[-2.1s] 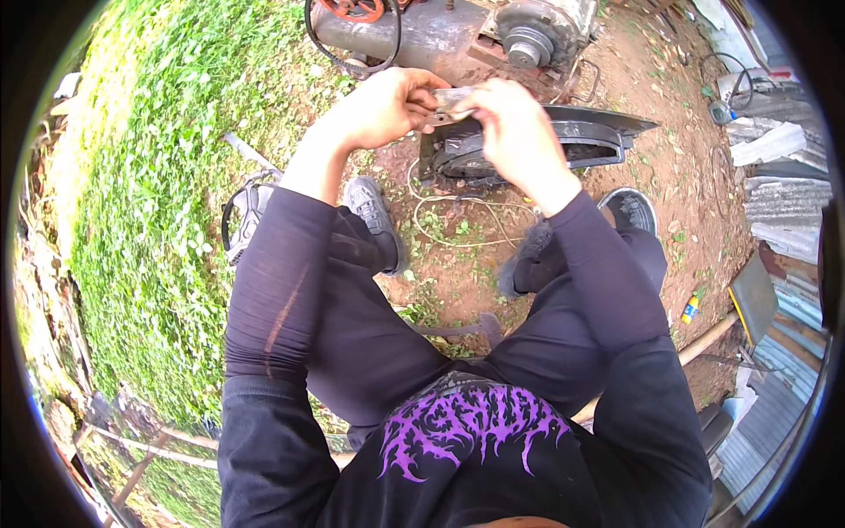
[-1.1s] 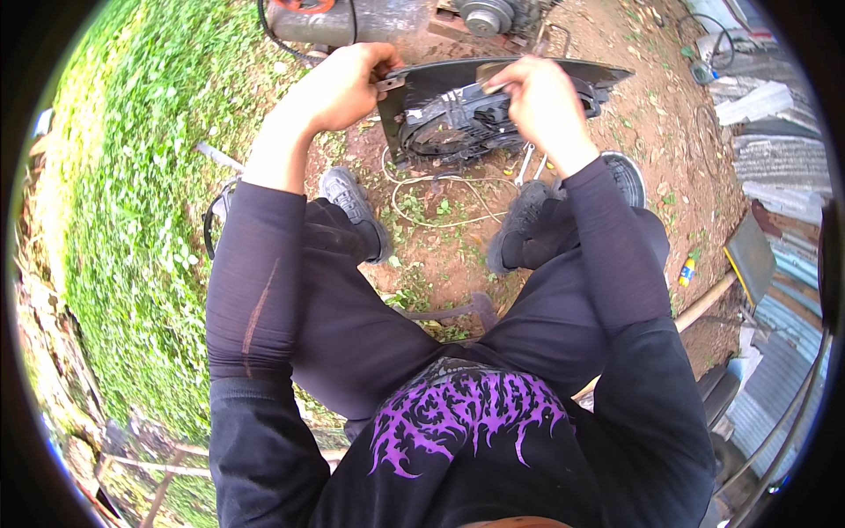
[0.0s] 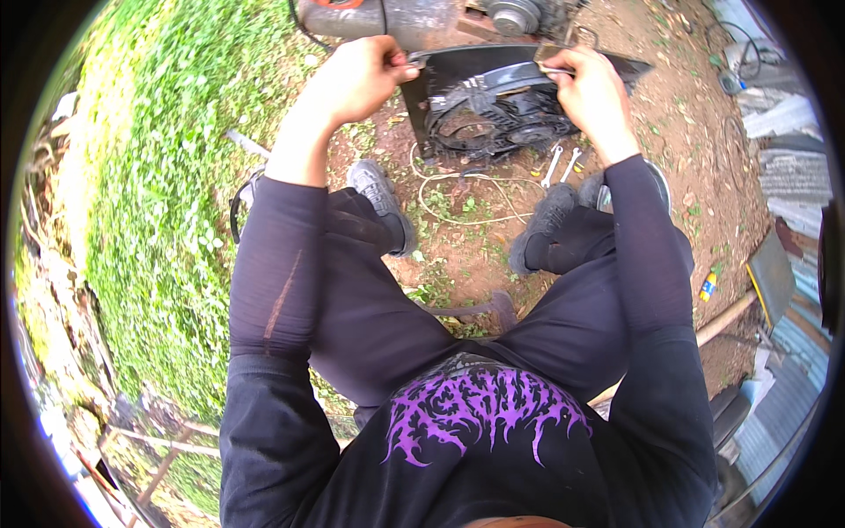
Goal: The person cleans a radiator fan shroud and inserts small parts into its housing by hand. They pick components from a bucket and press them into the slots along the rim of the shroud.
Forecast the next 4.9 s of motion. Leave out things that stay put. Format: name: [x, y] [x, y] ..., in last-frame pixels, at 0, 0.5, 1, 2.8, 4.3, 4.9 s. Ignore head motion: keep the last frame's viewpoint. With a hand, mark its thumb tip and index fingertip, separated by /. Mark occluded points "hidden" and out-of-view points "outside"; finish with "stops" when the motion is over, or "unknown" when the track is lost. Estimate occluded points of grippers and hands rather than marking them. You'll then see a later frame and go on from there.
black radiator fan shroud: [504, 103] [505, 102] [526, 115] [539, 59] [517, 118] [493, 124]
small flat cleaning brush: [552, 57] [523, 63] [575, 80] [725, 100] [521, 29] [455, 39]
left hand: [415, 72]/[392, 67] [466, 62]/[453, 45] [540, 75]/[519, 74] [488, 26]/[468, 34] [432, 153]/[423, 139] [405, 113]/[401, 107]
right hand: [560, 71]/[554, 63] [534, 84]/[527, 77] [585, 98]/[580, 90] [740, 107]/[731, 100] [526, 22]/[528, 16] [462, 30]/[474, 28]

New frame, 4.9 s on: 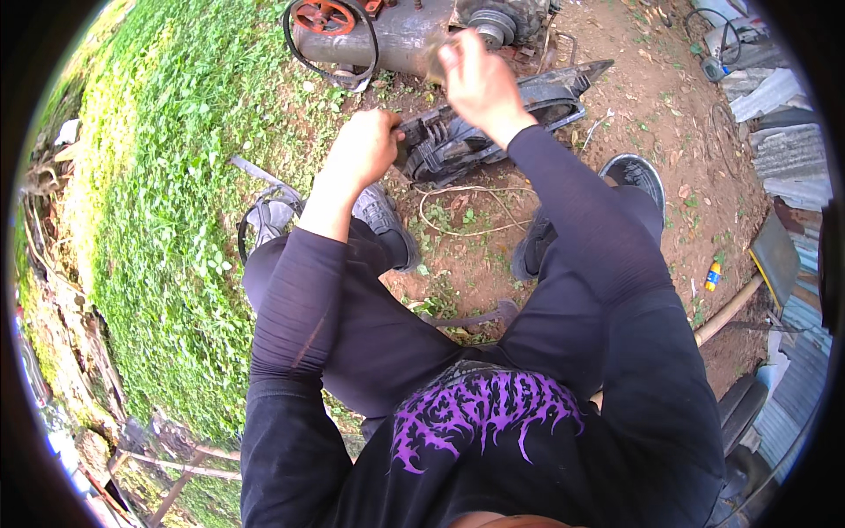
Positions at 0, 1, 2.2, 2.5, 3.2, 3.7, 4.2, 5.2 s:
black radiator fan shroud: [482, 135] [470, 107] [462, 115] [475, 108] [475, 109] [468, 115] [452, 119] [456, 120]
small flat cleaning brush: [440, 58] [587, 203] [474, 63] [445, 94] [508, 62] [470, 76] [440, 63] [442, 42]
left hand: [399, 131]/[396, 125] [348, 116]/[352, 102] [380, 110]/[384, 94] [379, 102]/[385, 102] [380, 103]/[388, 102] [372, 106]/[391, 93] [349, 119]/[377, 96] [382, 116]/[381, 93]
right hand: [445, 49]/[456, 47] [588, 215]/[587, 215] [492, 78]/[477, 70] [455, 109]/[434, 100] [507, 85]/[501, 64] [484, 99]/[463, 84] [453, 84]/[438, 67] [459, 60]/[463, 54]

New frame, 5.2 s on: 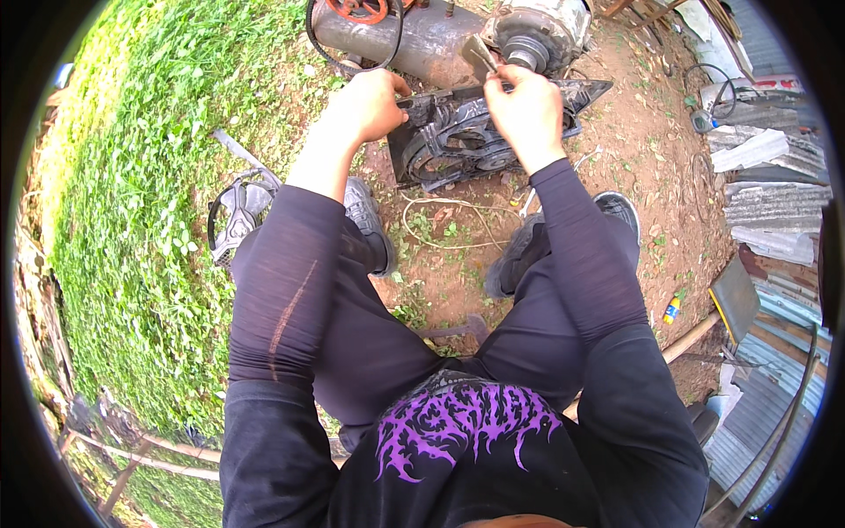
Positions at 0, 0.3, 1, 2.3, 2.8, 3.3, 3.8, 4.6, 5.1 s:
black radiator fan shroud: [473, 135] [483, 134] [485, 128] [520, 127] [528, 123] [527, 117] [497, 129] [509, 123] [503, 118]
small flat cleaning brush: [481, 57] [520, 78] [495, 89] [675, 139] [570, 236] [581, 226] [514, 72] [573, 106] [589, 98]
left hand: [400, 116]/[402, 91] [397, 103]/[408, 92] [390, 97]/[400, 94] [511, 94]/[515, 72] [499, 103]/[500, 93] [506, 106]/[505, 97] [507, 103]/[478, 72] [477, 121]/[490, 90] [525, 122]/[531, 93]
right hand: [494, 78]/[497, 73] [531, 94]/[527, 89] [516, 106]/[495, 97] [687, 143]/[687, 133] [577, 235]/[579, 238] [584, 231]/[585, 225] [537, 88]/[527, 77] [586, 126]/[582, 111] [597, 113]/[598, 97]

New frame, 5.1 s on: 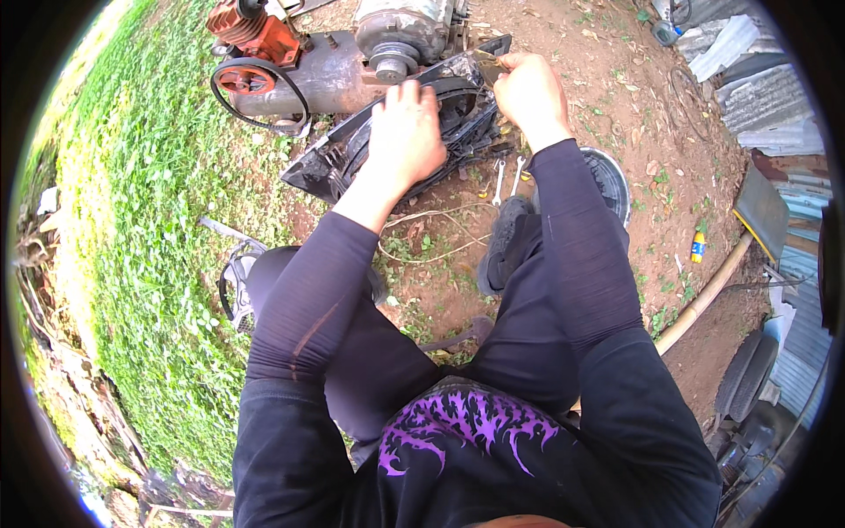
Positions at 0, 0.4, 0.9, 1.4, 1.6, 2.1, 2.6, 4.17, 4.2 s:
black radiator fan shroud: [403, 132] [411, 133] [401, 137] [395, 148] [388, 151] [392, 152] stops
small flat cleaning brush: [488, 66] [494, 72] [455, 72] [462, 110] [417, 142] [437, 140] [405, 164] [445, 78] [429, 89]
left hand: [425, 126]/[422, 92] [377, 125]/[373, 116] [337, 132]/[344, 108] [310, 153]/[316, 138] [301, 155]/[310, 146] [300, 146]/[312, 142] [300, 149]/[309, 146] [310, 136]/[310, 133] [311, 134]/[310, 131]
right hand: [503, 79]/[500, 60] [501, 73]/[503, 61] [460, 84]/[457, 73] [474, 119]/[461, 109] [423, 159]/[417, 151] [443, 157]/[427, 144] [419, 176]/[405, 166] [453, 99]/[442, 93] [445, 103]/[433, 98]

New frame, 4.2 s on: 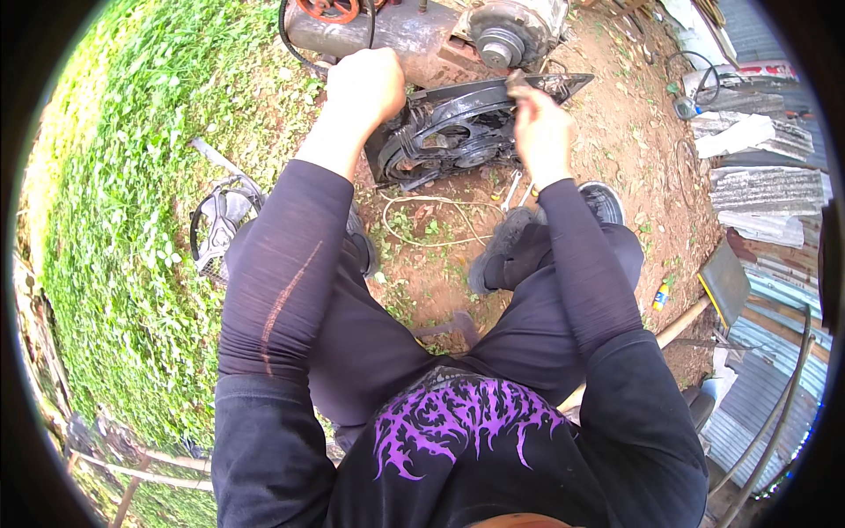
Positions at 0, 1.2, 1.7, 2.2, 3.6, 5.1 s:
black radiator fan shroud: [462, 128] [447, 126] [451, 126] [455, 126] [459, 123] [474, 113]
small flat cleaning brush: [516, 84] [429, 82] [467, 72] [485, 82] [625, 99] [507, 184]
left hand: [386, 79]/[382, 76] [372, 104]/[379, 96] [376, 96]/[381, 99] [378, 95]/[381, 90] [358, 88]/[363, 90] [357, 94]/[364, 93]
right hand: [525, 102]/[516, 94] [453, 105]/[429, 84] [471, 97]/[462, 75] [490, 109]/[478, 90] [635, 105]/[628, 92] [497, 196]/[500, 199]

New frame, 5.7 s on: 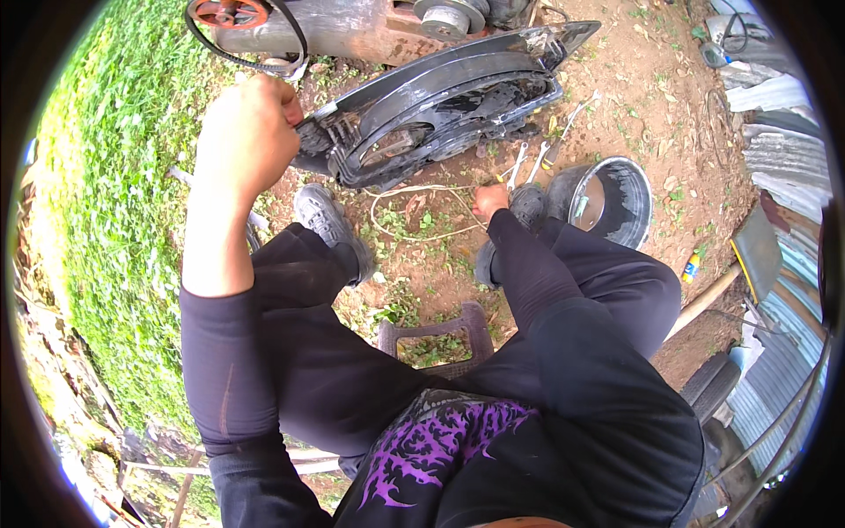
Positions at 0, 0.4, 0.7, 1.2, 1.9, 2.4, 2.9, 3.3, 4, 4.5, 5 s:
black radiator fan shroud: [438, 108] [416, 136] [397, 147] [408, 149] [411, 150] [420, 122] [445, 100] stops
small flat cleaning brush: hidden hidden hidden hidden hidden [536, 164] [588, 188] hidden hidden hidden hidden
left hand: [277, 120]/[288, 117] [287, 133]/[300, 107] [260, 159]/[279, 124] [267, 143]/[266, 138] [267, 135]/[264, 133] [284, 129]/[274, 120] [261, 148]/[252, 143] [255, 149]/[246, 146] [264, 137]/[255, 132] [255, 147]/[248, 144] [258, 147]/[250, 140]
right hand: [478, 184]/[478, 192] [491, 209]/[489, 214] [471, 236]/[472, 244] [458, 249]/[463, 258] [470, 234]/[470, 238] [527, 162]/[531, 152] [583, 205]/[590, 194] [562, 196]/[564, 195] [561, 195]/[556, 195] [561, 198]/[567, 200] [563, 182]/[553, 181]

